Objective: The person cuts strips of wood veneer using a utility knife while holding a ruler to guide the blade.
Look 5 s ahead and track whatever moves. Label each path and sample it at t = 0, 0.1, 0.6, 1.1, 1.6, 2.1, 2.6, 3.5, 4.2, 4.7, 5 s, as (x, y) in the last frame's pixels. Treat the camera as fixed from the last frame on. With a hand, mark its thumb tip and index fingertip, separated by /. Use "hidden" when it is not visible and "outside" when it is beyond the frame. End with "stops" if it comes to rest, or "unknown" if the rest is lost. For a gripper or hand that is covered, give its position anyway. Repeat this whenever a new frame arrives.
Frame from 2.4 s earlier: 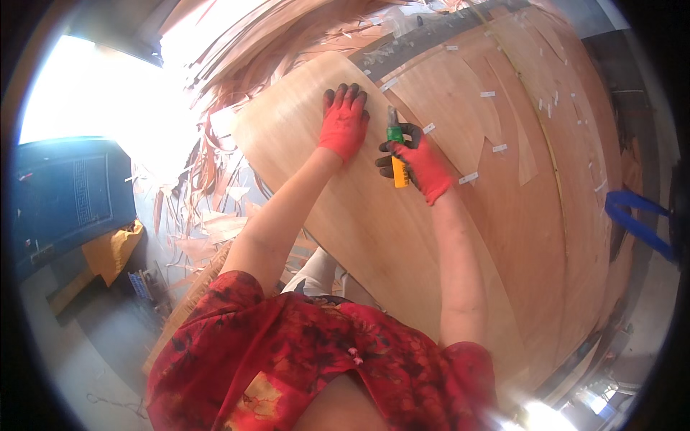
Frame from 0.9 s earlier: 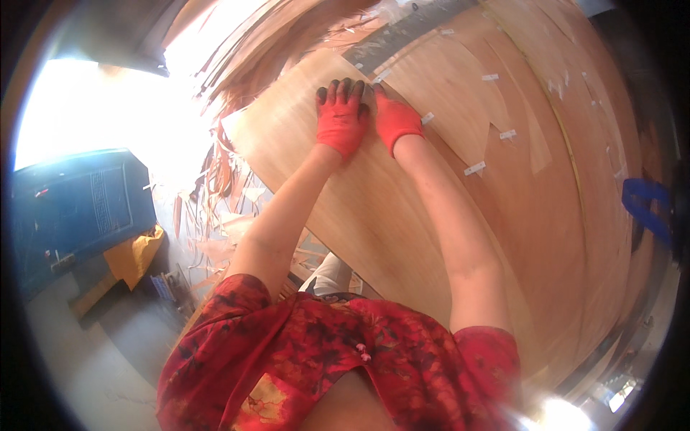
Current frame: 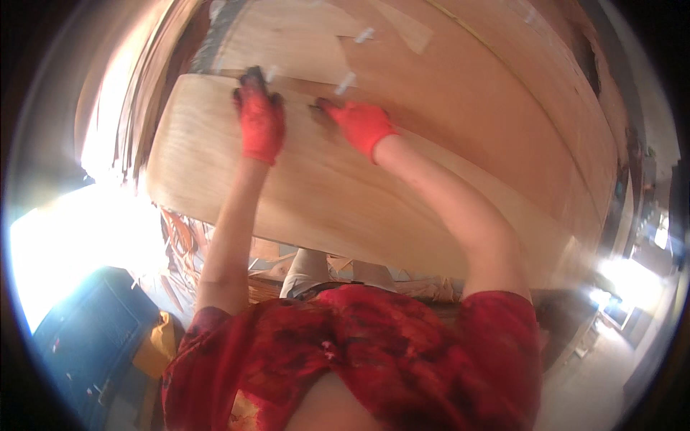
green and yellow utility knife: (326, 109) (319, 107) (474, 171) (499, 184) (509, 192) (548, 224) (556, 231) (569, 239) (576, 246) (578, 248) (582, 252)
left hand: (275, 96)/(255, 72) (308, 109)/(291, 87) (292, 106)/(279, 83) (312, 102)/(301, 80) (480, 181)/(484, 159) (467, 177)/(470, 157) (505, 193)/(516, 180) (547, 235)/(556, 222) (559, 240)/(568, 232) (571, 249)/(577, 240) (569, 249)/(576, 241)
right hand: (344, 117)/(324, 103) (335, 116)/(318, 101) (484, 178)/(473, 167) (504, 194)/(495, 184) (514, 202)/(507, 190) (551, 231)/(548, 225) (559, 237)/(555, 230) (570, 245)/(567, 240) (578, 250)/(576, 245) (578, 253)/(577, 246) (583, 256)/(581, 251)

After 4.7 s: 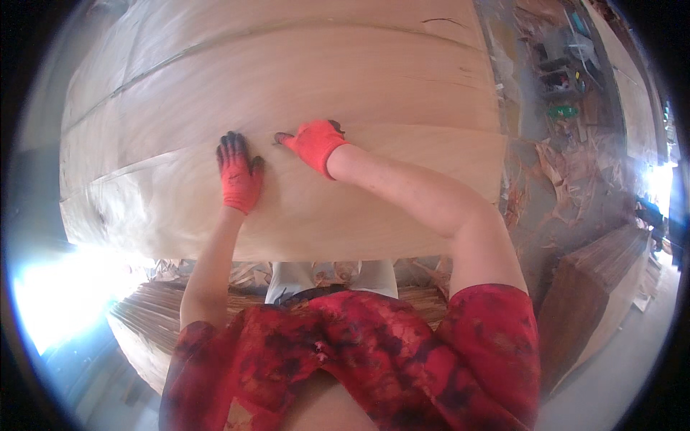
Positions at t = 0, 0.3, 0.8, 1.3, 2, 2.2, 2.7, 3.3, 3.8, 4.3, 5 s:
green and yellow utility knife: (282, 140) (385, 135) (480, 142) (516, 150) (486, 132) (493, 90) (507, 25) (314, 161) (275, 152) (279, 161) (279, 161)
long narrow veneer strip: hidden hidden hidden (382, 130) (314, 130) (272, 139) (293, 110) (326, 71) stops
left hand: (256, 158)/(238, 134) (251, 161)/(238, 136) (244, 161)/(233, 137) (248, 159)/(236, 135) (254, 159)/(237, 135) (255, 161)/(234, 136) (261, 157)/(246, 133) (275, 167)/(253, 144) (259, 156)/(248, 133) (245, 162)/(239, 137) (380, 176)/(379, 154)
right hand: (311, 151)/(287, 137) (396, 146)/(382, 135) (493, 151)/(474, 140) (529, 163)/(517, 145) (491, 138)/(488, 121) (492, 99)/(491, 82) (488, 32)/(491, 27) (315, 176)/(324, 145) (289, 163)/(286, 141) (485, 180)/(496, 164) (543, 144)/(542, 137)

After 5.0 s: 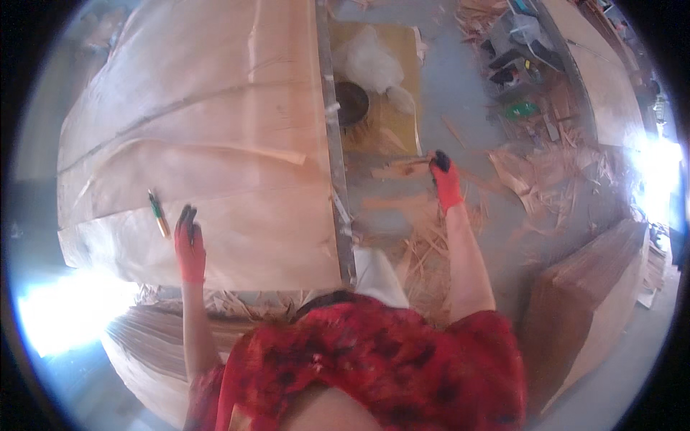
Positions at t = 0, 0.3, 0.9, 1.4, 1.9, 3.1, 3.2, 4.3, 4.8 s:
white paper tape strip: (417, 138) (417, 138) (425, 149) (422, 209) (398, 261) (387, 131) (386, 128) (352, 119) (366, 205)
left hand: (195, 226)/(193, 210) (248, 237)/(248, 219) (406, 140)/(419, 140) (439, 234)/(431, 235) (381, 256)/(383, 247) (371, 121)/(371, 105) (363, 125)/(365, 109) (348, 126)/(346, 134) (379, 276)/(380, 276)
right hand: (433, 159)/(436, 150) (421, 132)/(426, 124) (449, 165)/(435, 163) (451, 216)/(426, 200) (435, 215)/(424, 206) (401, 123)/(393, 125) (402, 118)/(395, 121) (376, 122)/(354, 119) (376, 117)/(359, 117)

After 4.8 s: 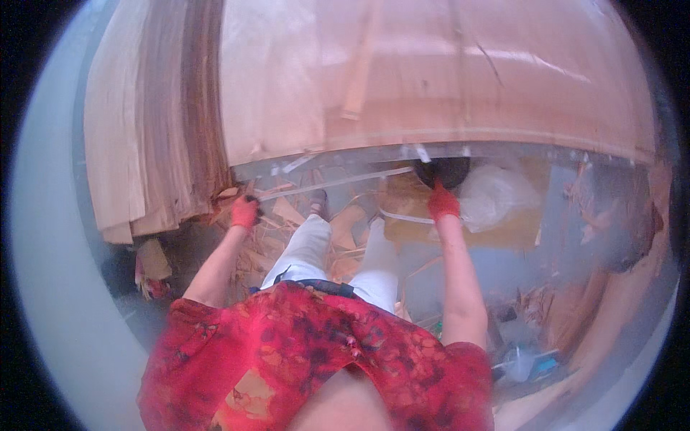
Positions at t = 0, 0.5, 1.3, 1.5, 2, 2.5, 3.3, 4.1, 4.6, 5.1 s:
white paper tape strip: (334, 182) (228, 183) (236, 167) (268, 162) (297, 146) (253, 146) (266, 91) (281, 35) outside outside
left hand: (259, 202)/(260, 203) (224, 194)/(229, 196) (222, 181)/(234, 161) (253, 171)/(257, 172) (313, 144)/(315, 144) (301, 116)/(303, 115) (306, 52)/(304, 58) outside outside outside
right hand: (434, 195)/(435, 175) (245, 213)/(244, 190) (233, 171)/(238, 163) (284, 161)/(291, 154) (327, 169)/(338, 152) (334, 160)/(340, 140) (332, 81)/(333, 59) outside (326, 5)/outside outside

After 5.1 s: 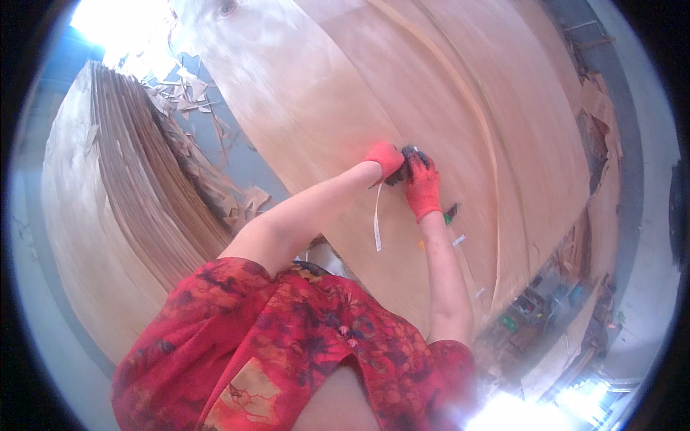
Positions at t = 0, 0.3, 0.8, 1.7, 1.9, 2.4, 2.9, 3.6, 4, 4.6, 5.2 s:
white paper tape strip: (377, 207) (330, 137) (328, 109) (263, 28) (250, 22) outside outside outside outside outside outside
left hand: (398, 157)/(391, 163) (347, 98)/(347, 102) (347, 66)/(340, 76) (296, 5)/(293, 14) (275, 8)/(274, 14) outside outside outside outside outside outside
right hand: (408, 173)/(405, 152) (410, 176)/(405, 155) (366, 96)/(361, 74) (303, 18)/(302, 5) (299, 23)/(299, 10) (287, 3)/outside outside outside outside outside outside

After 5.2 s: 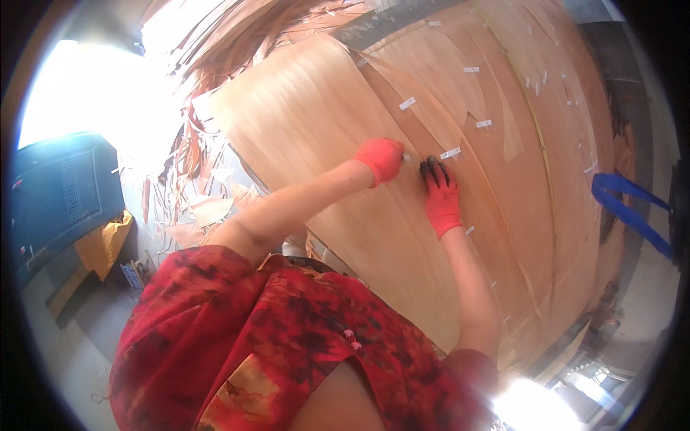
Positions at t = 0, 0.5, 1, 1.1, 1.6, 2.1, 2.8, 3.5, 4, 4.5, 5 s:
long narrow veneer strip: (498, 205) (498, 205) (498, 205) (498, 205) (498, 205) (498, 205) (498, 205) (498, 205) (498, 205) (505, 228) (521, 317)
white paper tape strip: (405, 157) (359, 72) (360, 67) (359, 69) (363, 66) (364, 67) (359, 74) (356, 64) stops
left hand: (398, 155)/(393, 153) (354, 76)/(355, 82) (354, 73)/(355, 81) (356, 72)/(356, 82) (358, 72)/(356, 80) (355, 71)/(356, 81) (308, 93)/(308, 106) (268, 106)/(275, 97) (305, 156)/(306, 133) (345, 73)/(341, 45) (341, 71)/(337, 45)
right hand: (431, 184)/(424, 166) (427, 177)/(422, 158) (373, 93)/(373, 72) (369, 92)/(369, 71) (358, 105)/(377, 69) (358, 105)/(372, 70) (360, 105)/(347, 86) (351, 122)/(346, 99) (482, 210)/(495, 196) (492, 209)/(496, 204) (454, 371)/(457, 373)

